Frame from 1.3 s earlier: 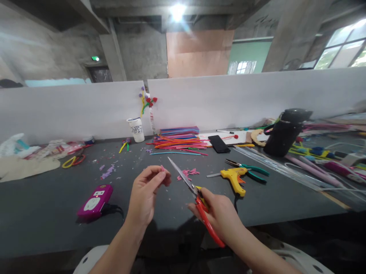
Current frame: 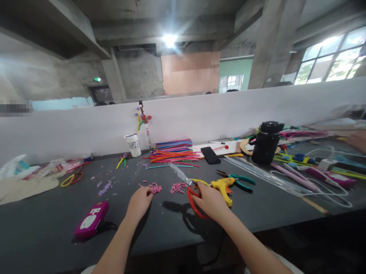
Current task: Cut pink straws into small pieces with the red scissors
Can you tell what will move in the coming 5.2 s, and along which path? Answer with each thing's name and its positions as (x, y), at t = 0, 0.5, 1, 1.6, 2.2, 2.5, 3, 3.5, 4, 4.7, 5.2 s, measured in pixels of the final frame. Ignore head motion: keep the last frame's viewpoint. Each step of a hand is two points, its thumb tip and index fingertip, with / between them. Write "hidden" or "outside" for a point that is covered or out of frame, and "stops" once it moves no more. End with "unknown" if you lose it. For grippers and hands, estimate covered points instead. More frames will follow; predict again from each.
red-handled scissors: (191, 189) (191, 186) (177, 189) (174, 195) (175, 195) (182, 192) (175, 189) (175, 191) (179, 186) (178, 188) (179, 190)
small pink straw piece: hidden (151, 192) (169, 203) (166, 205) (169, 207) (172, 210) (168, 203) (170, 205) (172, 199) (171, 202) (169, 199)
left hand: (151, 194)/(153, 195) (153, 195)/(154, 198) (169, 203)/(167, 206) (167, 208)/(166, 210) (168, 206)/(171, 215) (172, 209)/(172, 216) (166, 206)/(167, 205) (168, 209)/(170, 209) (172, 200)/(171, 203) (171, 204)/(172, 205) (170, 201)/(170, 203)
right hand: (194, 193)/(196, 189) (190, 191)/(192, 192) (168, 196)/(173, 201) (166, 201)/(170, 205) (169, 206)/(172, 209) (171, 202)/(174, 207) (168, 198)/(172, 201) (171, 202)/(172, 202) (172, 193)/(174, 195) (170, 197)/(173, 199) (170, 198)/(175, 199)

